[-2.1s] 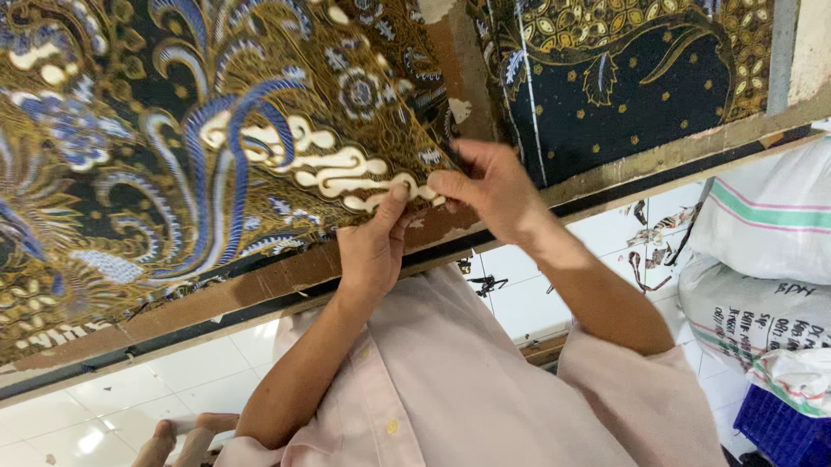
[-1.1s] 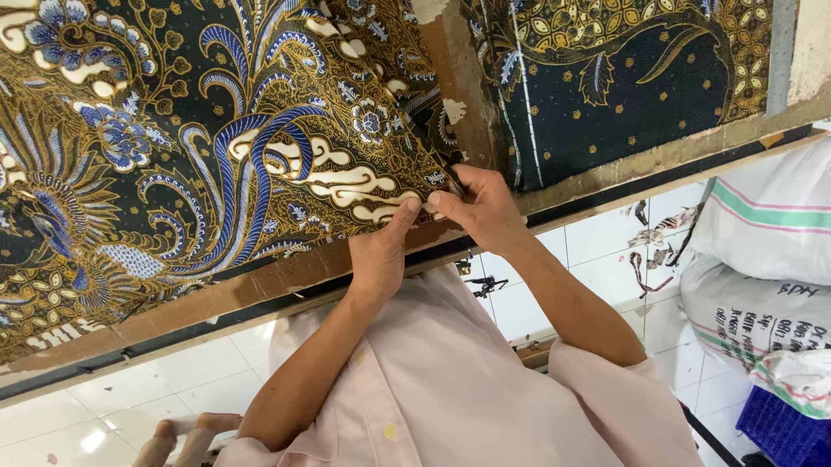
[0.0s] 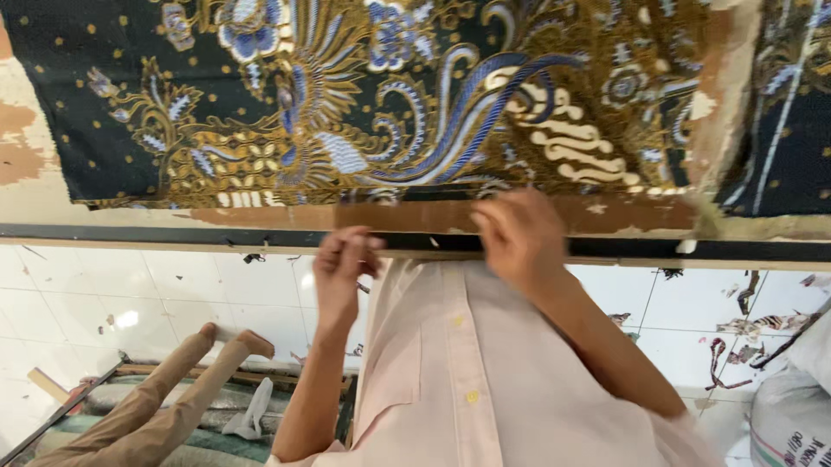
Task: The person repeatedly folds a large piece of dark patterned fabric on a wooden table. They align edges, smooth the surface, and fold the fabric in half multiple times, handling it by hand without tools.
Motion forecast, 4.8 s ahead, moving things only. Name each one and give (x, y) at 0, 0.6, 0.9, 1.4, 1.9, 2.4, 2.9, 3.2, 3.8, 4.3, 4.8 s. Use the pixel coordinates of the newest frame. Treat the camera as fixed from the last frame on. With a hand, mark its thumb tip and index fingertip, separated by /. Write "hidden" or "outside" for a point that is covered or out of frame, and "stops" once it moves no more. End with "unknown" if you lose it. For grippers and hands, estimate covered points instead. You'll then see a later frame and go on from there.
dark batik fabric with gold and blue peacock pattern: (351, 65) (294, 91) (302, 84) (295, 69) (294, 68) (294, 66) (302, 62) (298, 58) (259, 24) (44, 55) (82, 67)
left hand: (357, 237)/(365, 230) (297, 181)/(315, 195) (287, 192)/(290, 215) (323, 194)/(329, 197) (320, 191)/(332, 198) (321, 194)/(333, 199) (324, 194)/(337, 201) (327, 187)/(341, 199) (152, 179)/(158, 178) (27, 188)/(41, 181) (73, 206)/(70, 185)
right hand: (479, 215)/(483, 207) (375, 184)/(374, 188) (367, 200)/(359, 204) (354, 190)/(349, 192) (351, 195)/(347, 195) (350, 196)/(346, 196) (352, 195)/(348, 195) (351, 191)/(346, 199) (355, 198)/(381, 222) (251, 235)/(267, 265) (130, 204)/(131, 205)

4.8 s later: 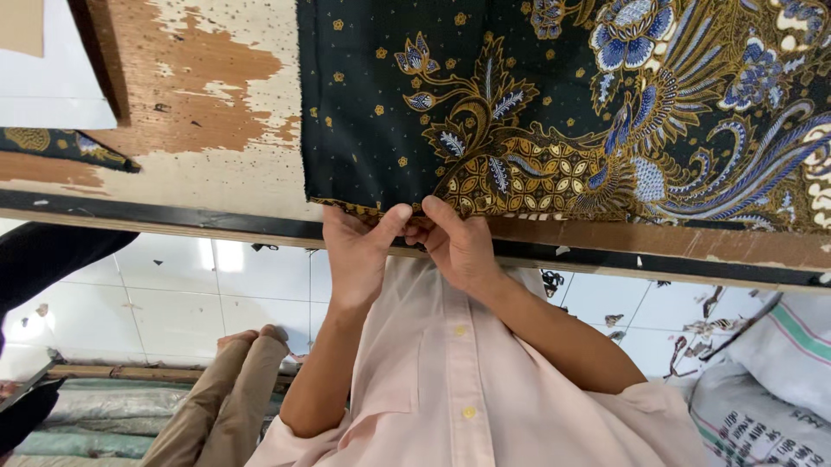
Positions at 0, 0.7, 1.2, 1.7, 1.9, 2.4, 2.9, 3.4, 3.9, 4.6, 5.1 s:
dark batik fabric with gold and blue peacock pattern: (662, 58) (652, 60) (654, 56) (663, 57) (667, 56) (748, 14) outside (725, 14) outside (750, 17) (778, 12)
left hand: (403, 206)/(373, 173) (401, 205)/(386, 185) (403, 206)/(382, 184) (409, 208)/(397, 192) (410, 203)/(400, 189) (423, 173)/(351, 149) (351, 208)/(346, 196) (337, 207)/(326, 191) (348, 201)/(332, 193) (318, 152)/(293, 127) outside
right hand: (435, 204)/(423, 203) (430, 206)/(422, 208) (432, 211)/(424, 208) (431, 209)/(427, 205) (429, 205)/(424, 207) (503, 197)/(492, 195) outside outside outside outside outside

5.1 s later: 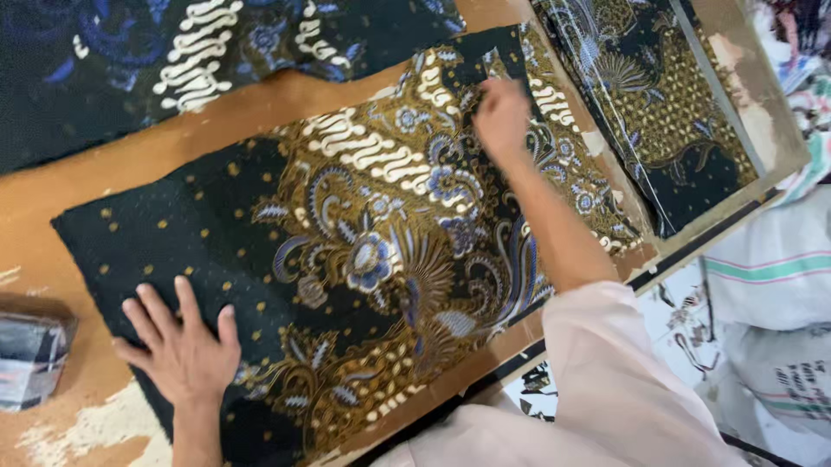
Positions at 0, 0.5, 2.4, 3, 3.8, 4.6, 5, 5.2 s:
dark batik fabric with gold and blue peacock pattern: (390, 231) (364, 242) (372, 231) (386, 256) (404, 269) (404, 269) (398, 263) (385, 248)
left hand: (228, 309)/(178, 279) (240, 300)/(191, 272) (499, 251)/(504, 227) (641, 284)/(643, 258) (646, 299)/(646, 263) (463, 421)/(437, 405) (428, 368)/(401, 350) (380, 329)/(357, 318)
right hand: (491, 96)/(481, 91) (541, 42)/(544, 47) (636, 248)/(614, 208) (659, 250)/(665, 273) (710, 264)/(709, 247) (497, 324)/(501, 286) (481, 330)/(469, 313) (463, 288)/(454, 274)

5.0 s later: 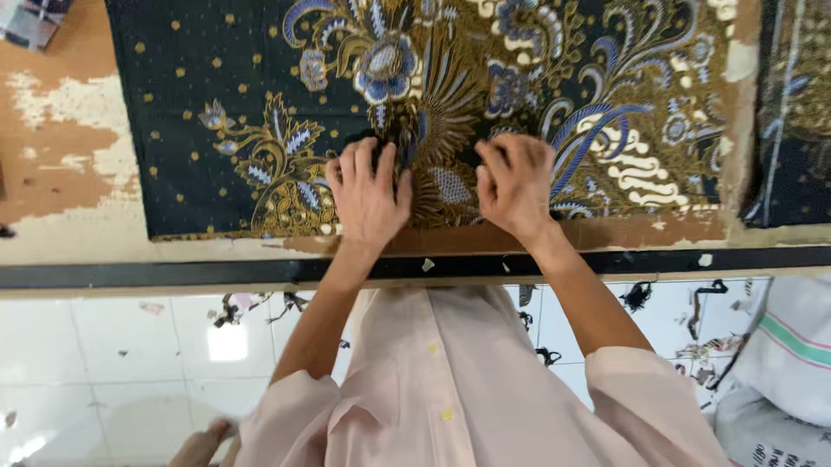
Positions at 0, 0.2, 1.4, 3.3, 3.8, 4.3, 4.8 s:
dark batik fabric with gold and blue peacock pattern: (428, 58) (424, 41) (426, 21) (440, 112) (431, 146) (429, 156) (423, 164)
left hand: (408, 172)/(389, 140) (382, 120)/(366, 97) outside (369, 209)/(371, 190) (358, 249)/(359, 232) (365, 247)/(358, 237) (352, 240)/(356, 232)
right hand: (476, 165)/(473, 142) (482, 119)/(480, 100) outside (533, 83)/(532, 77) (410, 230)/(413, 229) (408, 229)/(412, 227) (417, 236)/(407, 226)

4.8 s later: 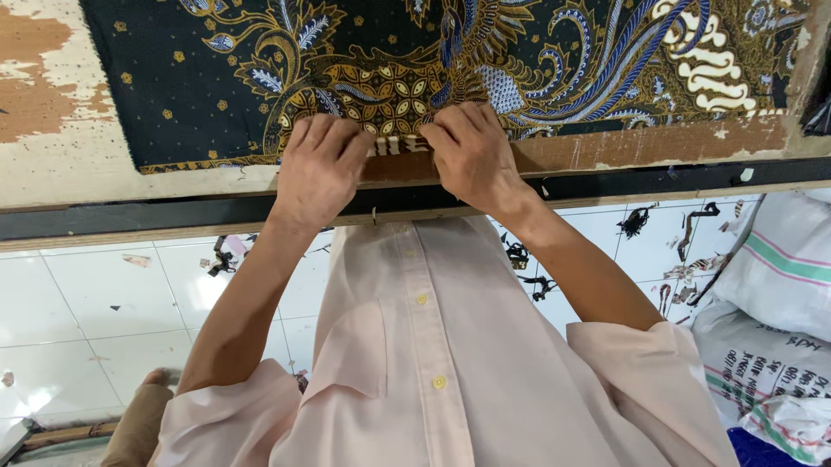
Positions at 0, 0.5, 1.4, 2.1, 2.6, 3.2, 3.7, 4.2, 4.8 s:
dark batik fabric with gold and blue peacock pattern: (441, 47) (439, 49) (440, 60) (438, 57) (435, 58) (435, 56) (435, 61) (437, 62) outside
left hand: (360, 149)/(366, 137) (372, 150)/(371, 148) (372, 153)/(377, 143) (378, 158)/(383, 140) (358, 156)/(358, 145) (353, 164)/(357, 150) (352, 154)/(355, 147) (349, 157)/(358, 140) (223, 132)/(228, 133)
right hand: (436, 142)/(426, 128) (425, 133)/(431, 130) (437, 150)/(431, 137) (431, 147)/(427, 137) (432, 139)/(429, 136) (433, 145)/(428, 138) (436, 143)/(430, 136) (438, 158)/(431, 148) (396, 96)/(382, 60)

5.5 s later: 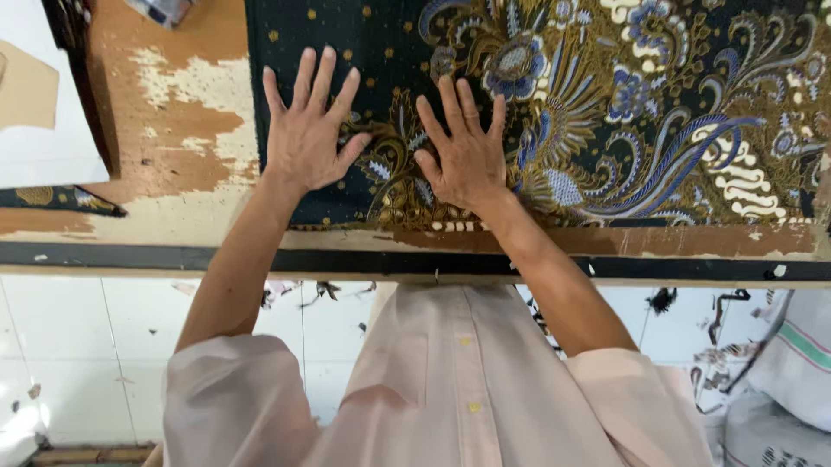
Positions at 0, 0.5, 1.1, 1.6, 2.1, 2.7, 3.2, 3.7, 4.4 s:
dark batik fabric with gold and blue peacock pattern: (558, 65) (558, 65) (564, 52) (532, 60) stops
left hand: (367, 132)/(354, 70) (348, 149)/(340, 93) (306, 189)/(304, 167) (287, 20)/outside (421, 74)/outside (557, 140)/(594, 88) (651, 135)/(684, 73) (724, 60)/outside outside
right hand: (420, 144)/(420, 97) (376, 228)/(363, 190) (351, 173)/(324, 145) (399, 23)/outside outside (688, 115)/(735, 69) (726, 84)/(747, 39) outside outside

